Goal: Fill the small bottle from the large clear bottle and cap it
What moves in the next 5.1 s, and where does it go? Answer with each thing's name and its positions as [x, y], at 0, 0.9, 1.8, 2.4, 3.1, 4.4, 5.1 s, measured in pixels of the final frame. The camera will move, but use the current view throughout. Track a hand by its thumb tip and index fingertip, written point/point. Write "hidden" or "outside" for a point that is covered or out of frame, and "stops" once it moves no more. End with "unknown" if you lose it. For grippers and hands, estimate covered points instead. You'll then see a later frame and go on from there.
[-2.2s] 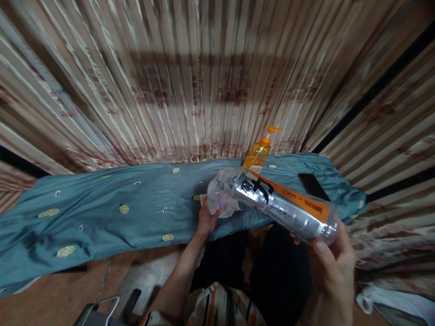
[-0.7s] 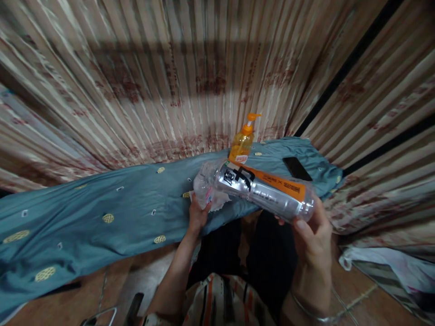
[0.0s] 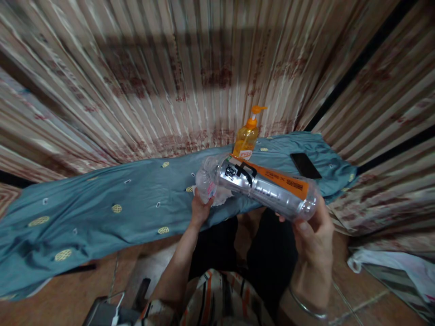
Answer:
right hand: [292, 218]/[302, 186] [291, 214]/[303, 185] [292, 214]/[302, 186] [292, 214]/[301, 189] [290, 214]/[302, 188] [291, 215]/[306, 187] [291, 217]/[311, 186]

